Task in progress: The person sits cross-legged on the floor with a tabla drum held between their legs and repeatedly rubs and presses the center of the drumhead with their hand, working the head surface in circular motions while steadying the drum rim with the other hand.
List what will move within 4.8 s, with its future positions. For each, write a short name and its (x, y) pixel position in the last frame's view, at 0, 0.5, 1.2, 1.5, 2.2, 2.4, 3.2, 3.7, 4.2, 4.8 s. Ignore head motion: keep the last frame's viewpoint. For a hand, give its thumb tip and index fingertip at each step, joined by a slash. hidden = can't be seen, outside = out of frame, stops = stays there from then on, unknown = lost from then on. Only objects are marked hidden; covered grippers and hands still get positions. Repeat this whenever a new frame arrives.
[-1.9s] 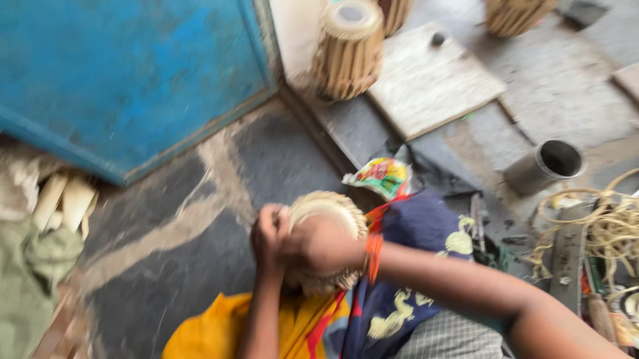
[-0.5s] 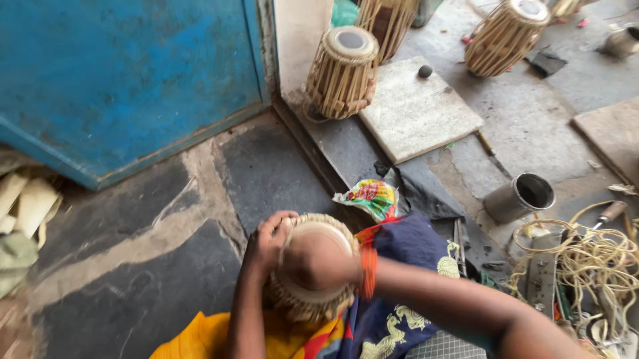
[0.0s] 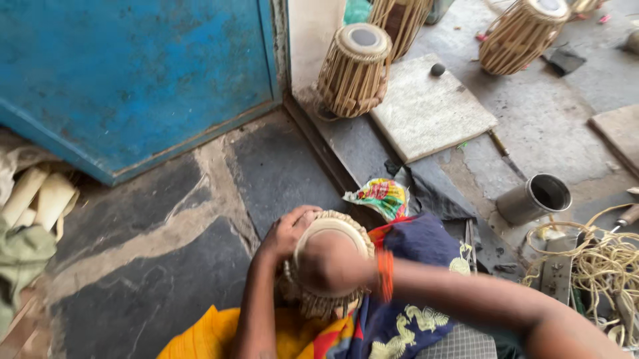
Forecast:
small tabla drum with braided rim: (326, 263) (335, 264) (334, 281) (335, 274) (341, 274) (341, 280) (341, 261) (335, 275) (338, 261) (340, 264)
left hand: (312, 213)/(319, 211) (315, 220)/(322, 217) (318, 225)/(325, 223) (321, 223)/(326, 221) (320, 225)/(326, 223) (320, 224)/(329, 222) (308, 220)/(303, 211) (317, 220)/(324, 215) stops
right hand: (317, 258)/(320, 247) (317, 296)/(322, 288) (331, 297)/(329, 286) (346, 287)/(347, 275) (321, 300)/(317, 289) (317, 289)/(315, 279) (323, 299)/(320, 288) (326, 276)/(314, 265) (340, 302)/(340, 289) (343, 295)/(341, 287)

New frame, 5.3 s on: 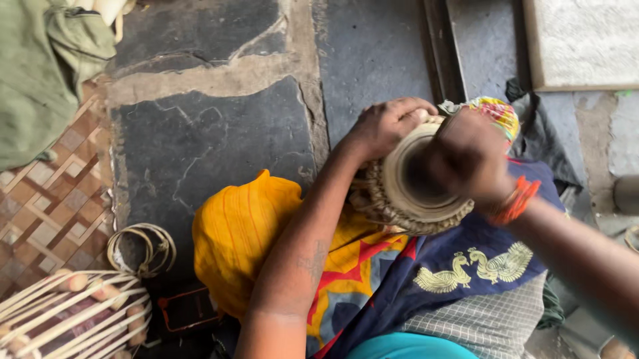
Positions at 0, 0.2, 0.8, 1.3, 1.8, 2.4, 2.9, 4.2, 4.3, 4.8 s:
small tabla drum with braided rim: (419, 177) (420, 173) (417, 176) (411, 179) (411, 175) (403, 178) (407, 177) (415, 172) (406, 176) (422, 160)
left hand: (422, 113)/(431, 110) (419, 112)/(425, 109) (421, 113)/(423, 111) (417, 115)/(413, 115) (413, 115)/(409, 114) (409, 113)/(407, 115) (408, 113)/(404, 114) (408, 112)/(407, 111) (410, 111)/(410, 110) (397, 99)/(382, 97)
right hand: (419, 174)/(434, 172) (406, 206)/(411, 200) (411, 215)/(409, 202) (418, 208)/(428, 200) (413, 207)/(420, 198) (420, 196)/(427, 187) (398, 207)/(403, 193) (389, 168)/(383, 158) (388, 160)/(383, 152) (387, 178)/(400, 167)

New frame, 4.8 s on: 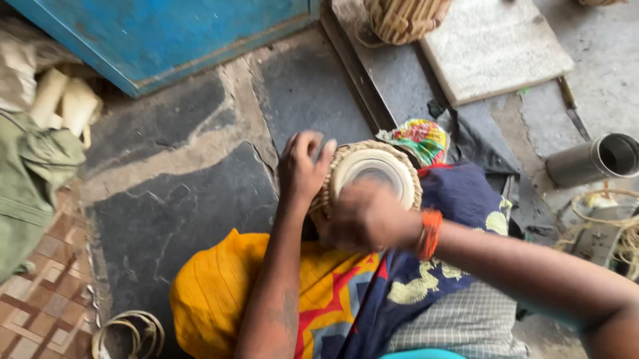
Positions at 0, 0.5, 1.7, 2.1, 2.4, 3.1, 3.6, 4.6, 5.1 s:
small tabla drum with braided rim: (369, 189) (362, 204) (367, 199) (363, 201) (366, 200) (362, 201) (363, 202) (366, 204) (370, 199)
left hand: (332, 145)/(322, 146) (350, 150)/(356, 150) stops
right hand: (340, 213)/(349, 201) (366, 218)/(361, 206) (376, 246)/(369, 234) (370, 231)/(368, 221) (369, 231)/(370, 221) (359, 232)/(371, 218) (359, 225)/(358, 211) (360, 221)/(363, 208) (362, 235)/(361, 222)

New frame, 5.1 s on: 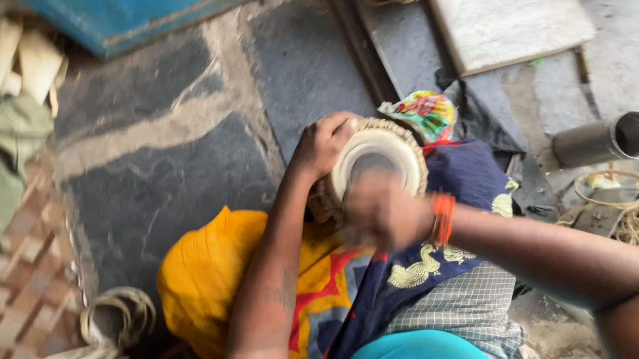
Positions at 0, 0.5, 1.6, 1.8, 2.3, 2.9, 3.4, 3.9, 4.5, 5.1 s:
small tabla drum with braided rim: (370, 175) (367, 180) (363, 178) (368, 172) (360, 179) (355, 172) (360, 173) (366, 169) (364, 176) (365, 177)
left hand: (351, 120)/(355, 118) (353, 123)/(358, 117) (353, 121)/(356, 112) (350, 122)/(356, 114) (345, 120)/(351, 113) (344, 119)/(343, 107) (344, 114)/(346, 113) (345, 114)/(346, 114) (345, 117)/(346, 117) (341, 122)/(343, 119)
right hand: (361, 213)/(361, 200) (346, 189)/(347, 179) (362, 194)/(363, 181) (362, 232)/(369, 218) (351, 197)/(346, 184) (339, 200)/(343, 189) (355, 175)/(362, 165) (355, 212)/(371, 202) (351, 176)/(363, 169) (342, 194)/(342, 182)

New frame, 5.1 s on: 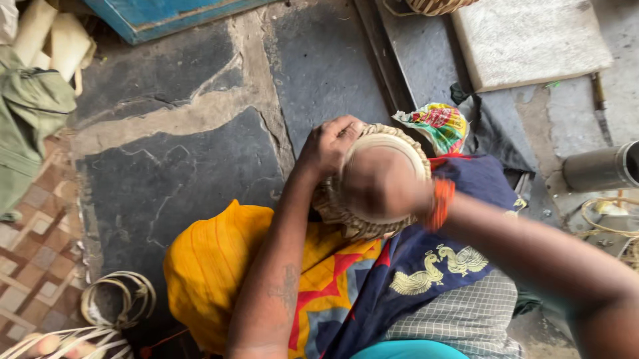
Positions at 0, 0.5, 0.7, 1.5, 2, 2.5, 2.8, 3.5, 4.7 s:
left hand: (357, 127)/(358, 124) (354, 125)/(349, 118) (347, 116)/(338, 125) (360, 131)/(367, 130) (357, 131)/(362, 127) (357, 126)/(363, 123) (358, 128)/(364, 125) (353, 124)/(366, 129) (357, 129)/(359, 129)
right hand: (352, 196)/(354, 184) (333, 210)/(338, 199) (354, 200)/(356, 191) (371, 209)/(378, 200) (352, 220)/(353, 209) (358, 218)/(355, 197) (351, 233)/(350, 214) (340, 224)/(334, 205) (354, 248)/(367, 238)

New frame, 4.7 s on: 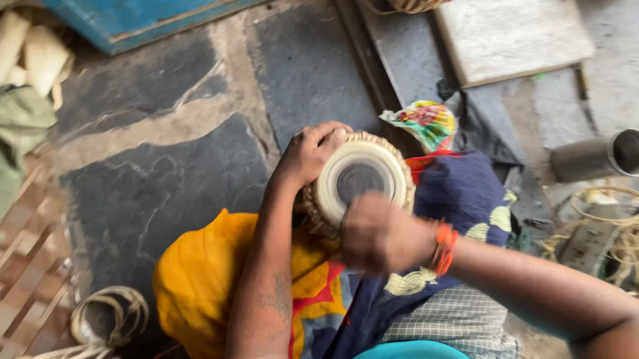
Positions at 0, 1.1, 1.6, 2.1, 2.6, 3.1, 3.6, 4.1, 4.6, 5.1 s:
left hand: (342, 130)/(345, 131) (351, 130)/(357, 130) (348, 129)/(354, 126) (346, 125)/(352, 126) (345, 128)/(347, 126) (336, 121)/(326, 127) (352, 132)/(358, 126) stops
right hand: (344, 251)/(357, 241) (351, 231)/(371, 220) (351, 203)/(349, 188) (345, 218)/(344, 204) (343, 221)/(343, 213) (350, 180)/(356, 171) (353, 227)/(356, 215) (358, 211)/(369, 202) (359, 211)/(360, 200) (348, 235)/(352, 221)

